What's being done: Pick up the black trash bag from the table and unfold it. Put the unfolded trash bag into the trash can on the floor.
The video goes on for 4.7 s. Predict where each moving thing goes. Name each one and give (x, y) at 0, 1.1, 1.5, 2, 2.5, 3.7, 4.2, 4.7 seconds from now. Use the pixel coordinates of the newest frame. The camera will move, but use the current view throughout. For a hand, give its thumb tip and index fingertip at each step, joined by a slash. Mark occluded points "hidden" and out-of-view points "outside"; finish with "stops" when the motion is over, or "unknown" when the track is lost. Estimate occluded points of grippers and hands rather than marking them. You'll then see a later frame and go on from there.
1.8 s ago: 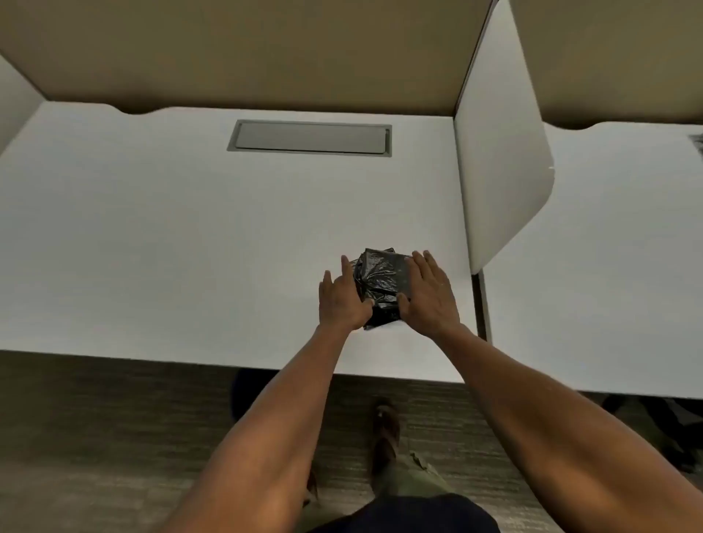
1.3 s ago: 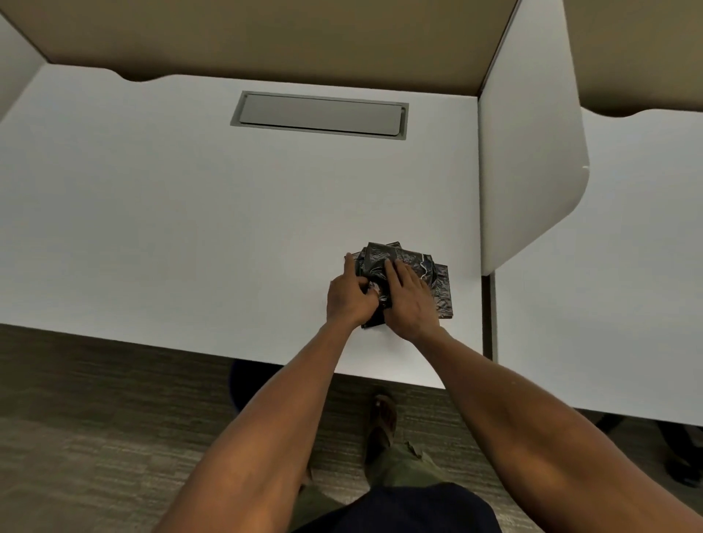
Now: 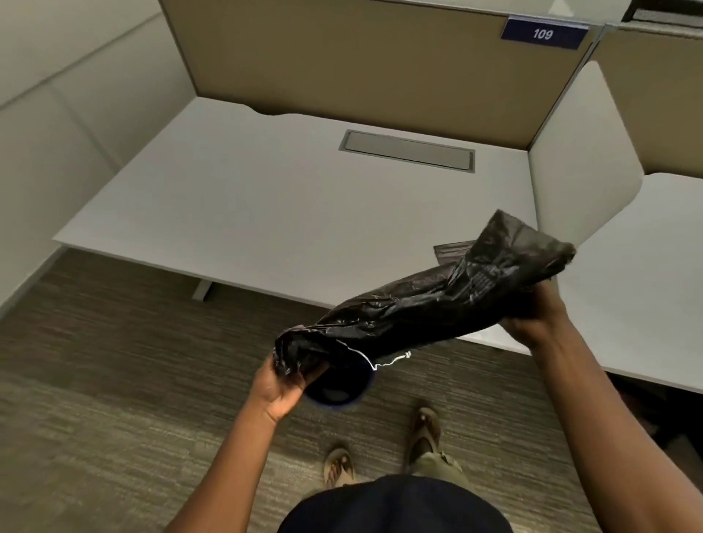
black trash bag: (428, 302) (448, 372) (420, 440) (410, 450) (342, 441) (317, 388) (325, 416) (333, 355)
left hand: (290, 341)/(309, 331) (309, 417)/(278, 368) (395, 426)/(375, 374) (272, 434)/(290, 396) (245, 387)/(219, 391) (252, 387)/(271, 391) (252, 401)/(263, 424) (277, 343)/(284, 357)
right hand: (504, 255)/(490, 254) (506, 373)/(499, 353) (415, 417)/(412, 396) (469, 412)/(463, 404) (400, 417)/(396, 444) (404, 389)/(393, 380) (411, 400)/(397, 406) (394, 346)/(387, 343)

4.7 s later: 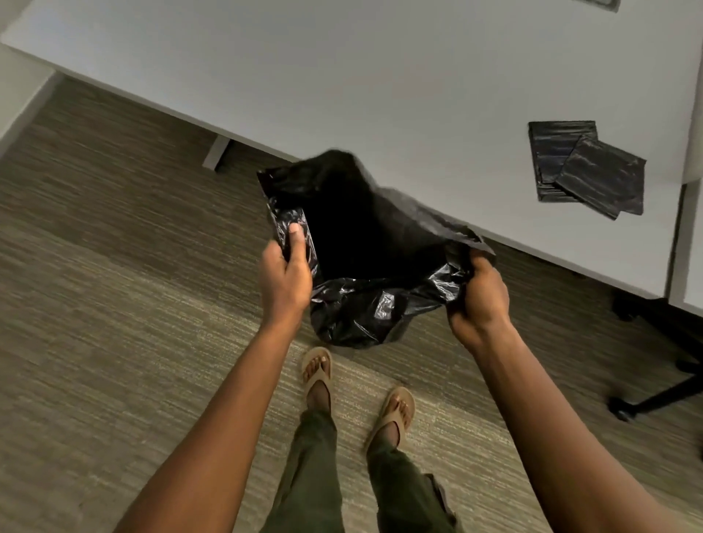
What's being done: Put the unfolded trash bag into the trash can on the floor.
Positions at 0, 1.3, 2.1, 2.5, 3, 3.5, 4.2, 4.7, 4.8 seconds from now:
black trash bag: (371, 253) (361, 258) (350, 254) (356, 244) (353, 256) (356, 248) (355, 254) stops
left hand: (296, 224)/(304, 245) (315, 231)/(317, 235) (312, 258)/(307, 248) (327, 243)/(331, 231) (313, 235)/(321, 233) (318, 224)/(324, 228) (320, 233)/(322, 244) (308, 248)/(311, 246) (310, 249)/(316, 252)
right hand: (458, 253)/(449, 247) (417, 246)/(408, 247) (391, 254)/(389, 248) (379, 235)/(388, 225) (384, 234)/(381, 226) (383, 209)/(384, 223) (393, 223)/(395, 241) (398, 258)/(401, 251) (402, 260)/(402, 255)

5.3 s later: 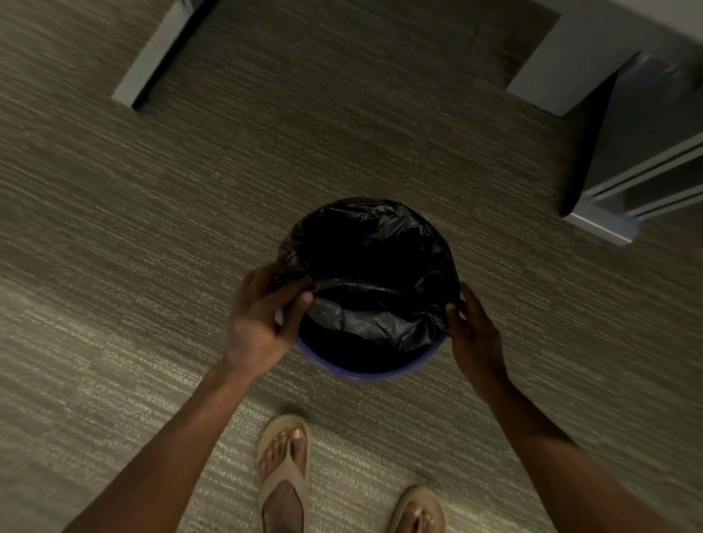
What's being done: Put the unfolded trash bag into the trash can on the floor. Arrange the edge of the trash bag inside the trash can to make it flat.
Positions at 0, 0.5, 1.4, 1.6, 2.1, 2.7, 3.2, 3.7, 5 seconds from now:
black trash bag: (370, 275) (368, 283) stops
left hand: (303, 294)/(304, 280) (308, 363)/(302, 341) (310, 378)/(311, 364) (318, 379)/(316, 361) (301, 306)/(283, 286) (297, 286)/(283, 280) (374, 398)/(368, 361) (387, 369)/(374, 340) (282, 319)/(258, 301)
right hand: (450, 307)/(464, 284) (433, 342)/(437, 320) (436, 375)/(427, 357) (428, 389)/(421, 349) (454, 334)/(471, 318) (457, 311)/(457, 306) (402, 304)/(419, 301) (368, 235)/(362, 233) (468, 302)/(460, 310)

